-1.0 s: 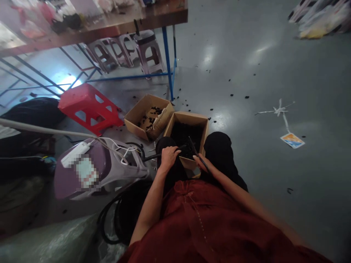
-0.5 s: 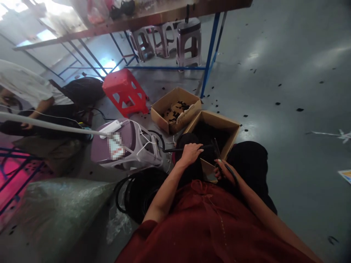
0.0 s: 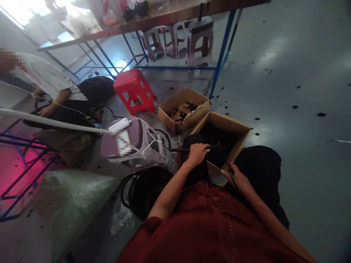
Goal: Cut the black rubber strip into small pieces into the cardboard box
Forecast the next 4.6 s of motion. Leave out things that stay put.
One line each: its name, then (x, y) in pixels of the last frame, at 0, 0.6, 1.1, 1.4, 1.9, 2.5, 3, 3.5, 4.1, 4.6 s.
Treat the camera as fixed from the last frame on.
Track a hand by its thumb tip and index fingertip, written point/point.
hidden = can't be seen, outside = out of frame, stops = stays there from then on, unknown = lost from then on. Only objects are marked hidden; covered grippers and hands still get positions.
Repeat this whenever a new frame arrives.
large black scissors: (228, 164) (226, 163) (227, 164) (225, 161) (224, 161) (224, 162) (229, 158) (226, 164) (221, 160) (219, 159)
right hand: (223, 171)/(225, 165) (222, 170)/(223, 163) (220, 168)/(223, 160) (218, 166)/(220, 159) (219, 163)/(219, 160) (221, 165)/(221, 165) (223, 160)/(223, 161) (222, 168)/(222, 164) (215, 163)/(217, 160) (214, 162)/(216, 159)

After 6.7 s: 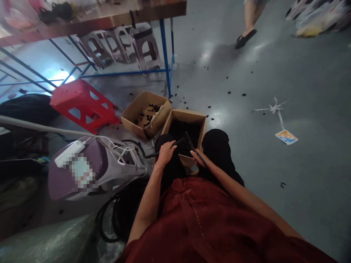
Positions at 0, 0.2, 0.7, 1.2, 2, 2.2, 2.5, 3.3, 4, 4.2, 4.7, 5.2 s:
large black scissors: (194, 150) (193, 151) (191, 154) (190, 153) (191, 153) (191, 153) (191, 153) (193, 154) (188, 154) stops
right hand: (190, 151)/(192, 155) (190, 153)/(191, 156) (187, 159)/(190, 157) (185, 155)/(187, 156) (188, 158)/(190, 158) (189, 158)/(190, 159) (189, 157)/(190, 158) (191, 158)/(191, 160) (184, 158)/(186, 158) stops

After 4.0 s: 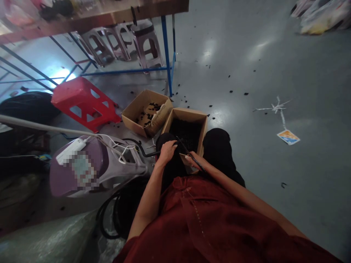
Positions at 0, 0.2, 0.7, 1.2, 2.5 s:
large black scissors: (189, 153) (188, 152) (187, 152) (188, 152) (194, 132)
long black rubber strip: (166, 150) (166, 149) (166, 149) (166, 149) (164, 133)
left hand: (176, 145)/(177, 142) (176, 145)/(177, 142) (177, 146)/(177, 143) (177, 145)/(178, 142) (174, 129)/(176, 124)
right hand: (185, 157)/(187, 157) (184, 155)/(186, 155) (184, 155)/(186, 155) (186, 156)/(187, 156) (188, 135)/(191, 134)

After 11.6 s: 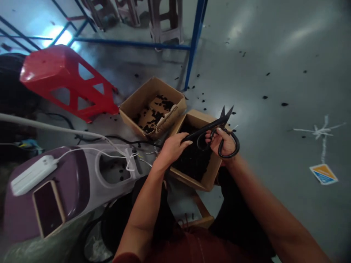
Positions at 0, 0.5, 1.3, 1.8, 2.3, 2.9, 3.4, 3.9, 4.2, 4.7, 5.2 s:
large black scissors: (221, 131) (237, 124) (219, 128) (219, 134) (219, 129) (212, 140) (206, 148) stops
long black rubber strip: (196, 134) (206, 132) (196, 144) (196, 140) (202, 142) (190, 135) (187, 136) (193, 136) (194, 137) (194, 138) (192, 140)
left hand: (190, 141)/(191, 135) (192, 148)/(193, 139) (190, 142)/(189, 132) (194, 145)/(196, 140) (204, 142)/(203, 144) (194, 136)/(193, 135) (191, 136)/(192, 136) (197, 137)/(196, 142) (198, 139)/(194, 146) (200, 141)/(194, 148) (197, 144)/(197, 143)
right hand: (216, 128)/(215, 130) (232, 120)/(233, 120) (207, 132)/(212, 127) (207, 136)/(210, 131) (209, 139)/(211, 130) (205, 143)/(206, 138) (202, 155)/(201, 148) (203, 158)/(202, 149) (204, 159)/(201, 151) (202, 155)/(202, 152) (205, 155)/(204, 155)

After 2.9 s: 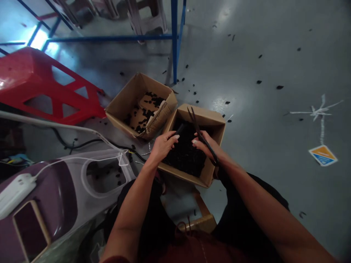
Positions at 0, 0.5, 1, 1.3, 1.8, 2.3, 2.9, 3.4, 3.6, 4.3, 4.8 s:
large black scissors: (200, 137) (195, 147) (197, 148) (198, 149) (197, 150) (197, 149) (199, 150) (201, 143) (198, 142) (198, 147) (197, 146)
left hand: (179, 136)/(179, 134) (176, 136)/(179, 135) (182, 136)/(183, 141) (183, 139)/(179, 146) (185, 141)/(181, 148) (184, 143)/(185, 141) (180, 139)/(183, 132) (180, 135)/(181, 130) (180, 134)/(181, 129) (183, 137)/(187, 133) (183, 137)/(185, 135)
right hand: (192, 141)/(195, 135) (190, 155)/(189, 147) (191, 158)/(191, 148) (192, 160)/(190, 150) (191, 154)/(191, 151) (194, 154)/(194, 153) (195, 153)/(196, 154) (195, 144)/(194, 145) (193, 145)/(192, 142) (188, 150)/(189, 145) (192, 148)/(192, 150)

